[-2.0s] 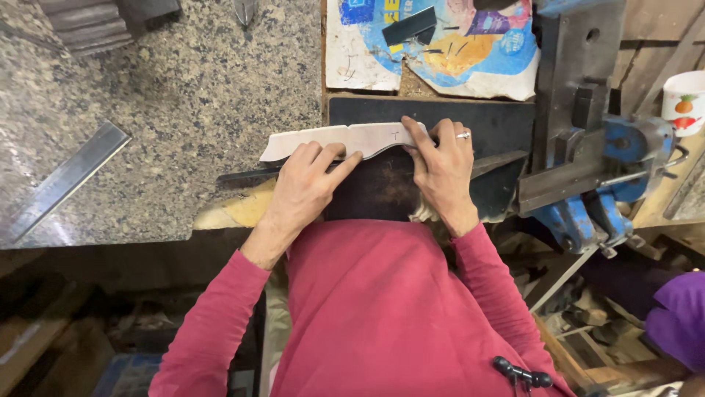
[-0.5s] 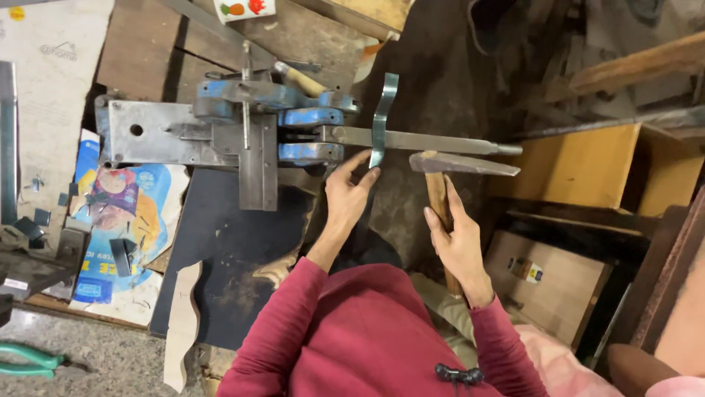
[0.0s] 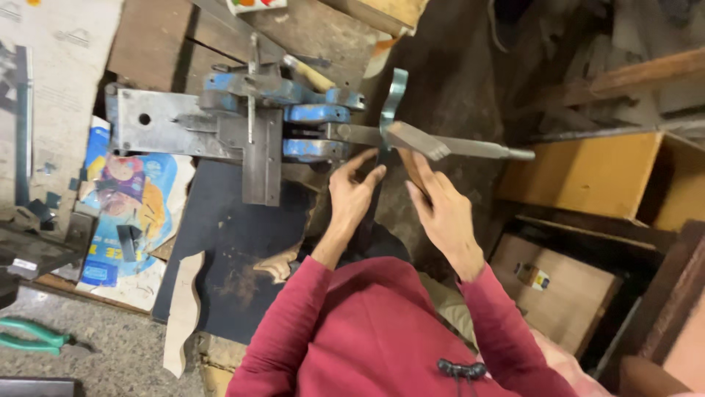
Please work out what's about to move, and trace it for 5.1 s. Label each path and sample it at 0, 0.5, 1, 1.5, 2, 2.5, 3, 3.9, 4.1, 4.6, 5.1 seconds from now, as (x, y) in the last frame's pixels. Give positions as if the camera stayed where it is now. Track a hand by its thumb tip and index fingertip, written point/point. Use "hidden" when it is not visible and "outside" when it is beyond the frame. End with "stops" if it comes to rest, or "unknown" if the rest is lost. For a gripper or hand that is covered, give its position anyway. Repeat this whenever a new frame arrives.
bent blue steel strip: (383, 152) (382, 153) (225, 216) (168, 369) (168, 358) (167, 358) (173, 357) (174, 352) (166, 354) (96, 262) (145, 153)
wooden-handled hammer: (419, 176) (421, 178) (365, 239) (261, 229) (276, 214) stops
long steel bender lever: (438, 144) (438, 144) (438, 144) (438, 144) (438, 144) (438, 144) (438, 144) (438, 144) (438, 144) (419, 130) (476, 129)
left hand: (384, 170)/(377, 150) (379, 171)/(373, 153) (235, 250)/(219, 230) (176, 366)/(168, 366) (172, 350)/(151, 350) (171, 355)/(146, 347) (176, 358)/(152, 347) (179, 361)/(157, 340) (173, 363)/(156, 342) (117, 281)/(86, 263) (151, 164)/(141, 134)
right hand: (411, 187)/(421, 153) (413, 190)/(424, 159) (337, 279)/(326, 244) (208, 297)/(184, 290) (168, 308)/(137, 316) (171, 302)/(141, 309) (178, 301)/(150, 306) (182, 298)/(155, 304) (174, 308)/(141, 313) (409, 180)/(429, 146) (508, 147)/(519, 134)

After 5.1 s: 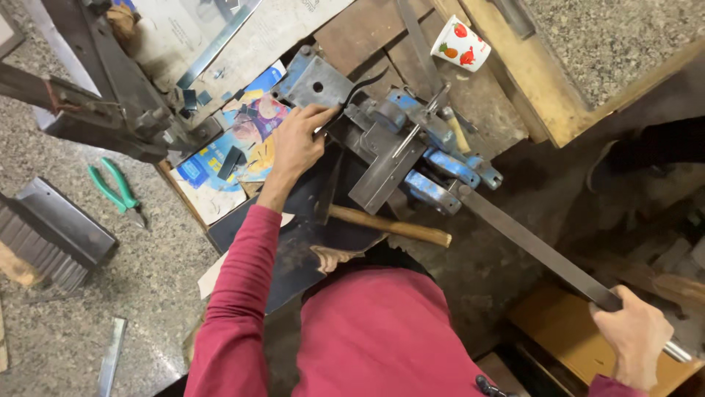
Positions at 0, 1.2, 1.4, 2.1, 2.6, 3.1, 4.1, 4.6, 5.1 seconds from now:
bent blue steel strip: (328, 121) (331, 128) (328, 134) (210, 290) (216, 298) (209, 283) (208, 276) stops
long steel bender lever: (562, 268) (522, 260) (524, 266) stops
left hand: (324, 132)/(339, 107) (329, 130)/(335, 116) (330, 126)/(334, 116) (215, 291)/(209, 280) (214, 306)/(213, 298) (212, 290)/(206, 276) (210, 286)/(208, 274) (211, 279)/(206, 268) (213, 275)/(209, 269)
right hand: (594, 304)/(610, 300) (549, 297)/(560, 293) (547, 299)/(557, 294) (311, 267)/(300, 242) (248, 270)/(217, 254) (252, 255)/(229, 238) (269, 254)/(247, 235) stops

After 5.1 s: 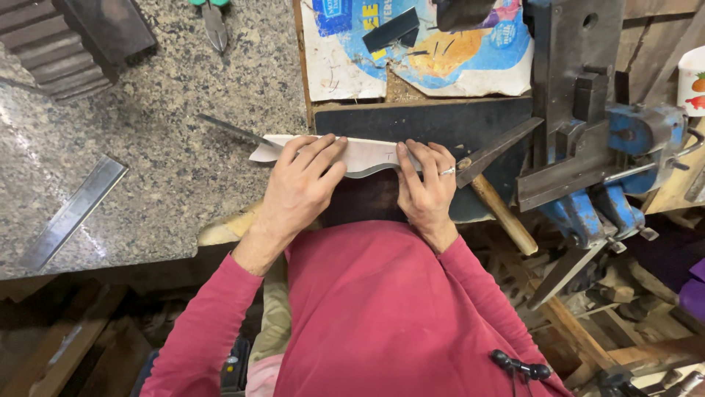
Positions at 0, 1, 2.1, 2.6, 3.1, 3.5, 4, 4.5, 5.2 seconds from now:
pale wavy wooden template: (342, 152) (364, 166) stops
bent blue steel strip: (317, 165) (432, 122) (594, 295) (595, 294) (593, 289) (592, 288) (581, 283) (594, 289) (685, 296)
wooden-handled hammer: (493, 202) (505, 204) (570, 341) (578, 316) (574, 326) (591, 312) (594, 332) (579, 320) (573, 317)
left hand: (334, 172)/(337, 163) (412, 152)/(410, 132) (603, 301)/(591, 284) (607, 298)/(593, 283) (603, 293)/(589, 277) (604, 292)/(587, 277) (591, 287)/(577, 272) (607, 292)/(591, 280) (664, 314)/(677, 288)
right hand: (402, 168)/(400, 144) (516, 220)/(544, 208) (601, 366)/(625, 361) (604, 341)/(641, 339) (601, 339)/(623, 342) (616, 334)/(653, 334) (627, 343)/(666, 348) (599, 335)/(633, 335) (588, 341)/(642, 326)

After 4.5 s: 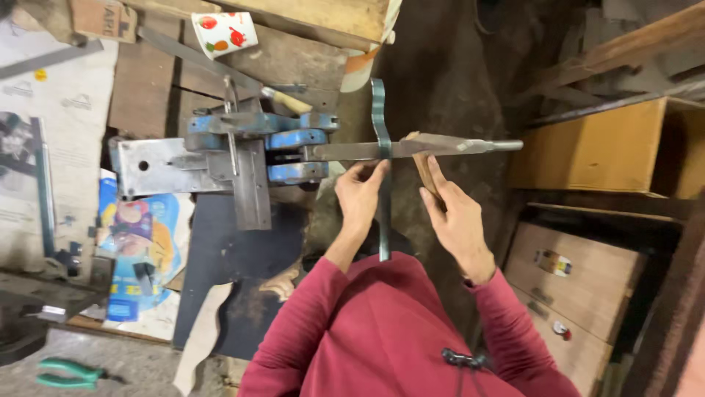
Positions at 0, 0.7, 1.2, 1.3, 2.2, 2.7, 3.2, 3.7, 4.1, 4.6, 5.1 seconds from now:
pale wavy wooden template: (203, 334) (203, 334) (203, 334) (203, 334) (188, 334) (182, 332) (177, 337) (168, 374) outside stops
bent blue steel strip: (384, 169) (250, 228) outside outside (193, 353) (190, 349) (190, 349) (184, 367) outside outside outside
wooden-handled hammer: (430, 182) (362, 230) (235, 268) (226, 279) (218, 270) (218, 270) (218, 270) (218, 270) (218, 270) (204, 264) (164, 280)
left hand: (384, 162)/(381, 164) (259, 250)/(246, 229) outside outside (194, 357)/(179, 348) (185, 351)/(179, 345) (187, 349)/(182, 345) (170, 390)/(165, 390) outside outside outside
right hand: (418, 193)/(428, 159) (344, 258)/(335, 214) (222, 303)/(197, 285) (210, 316)/(179, 308) (210, 298)/(186, 303) (210, 292)/(187, 297) (208, 293)/(185, 300) (201, 326)/(188, 331) outside (222, 280)/(172, 278) (180, 304)/(148, 284)

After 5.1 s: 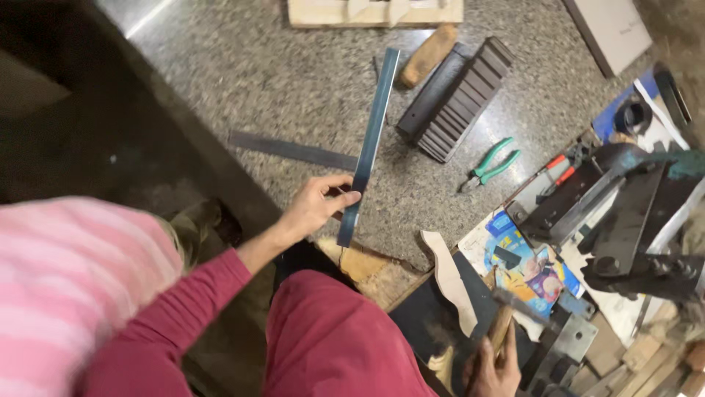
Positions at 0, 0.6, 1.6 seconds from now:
bent blue steel strip: (369, 147) (463, 114) (463, 111)
wooden-handled hammer: (498, 333) (479, 218) (472, 212)
left hand: (357, 196)/(360, 189) (432, 162)/(432, 156) (436, 161)/(434, 145)
right hand: (480, 337)/(502, 317) (459, 225)/(497, 193) (456, 227)/(485, 192)

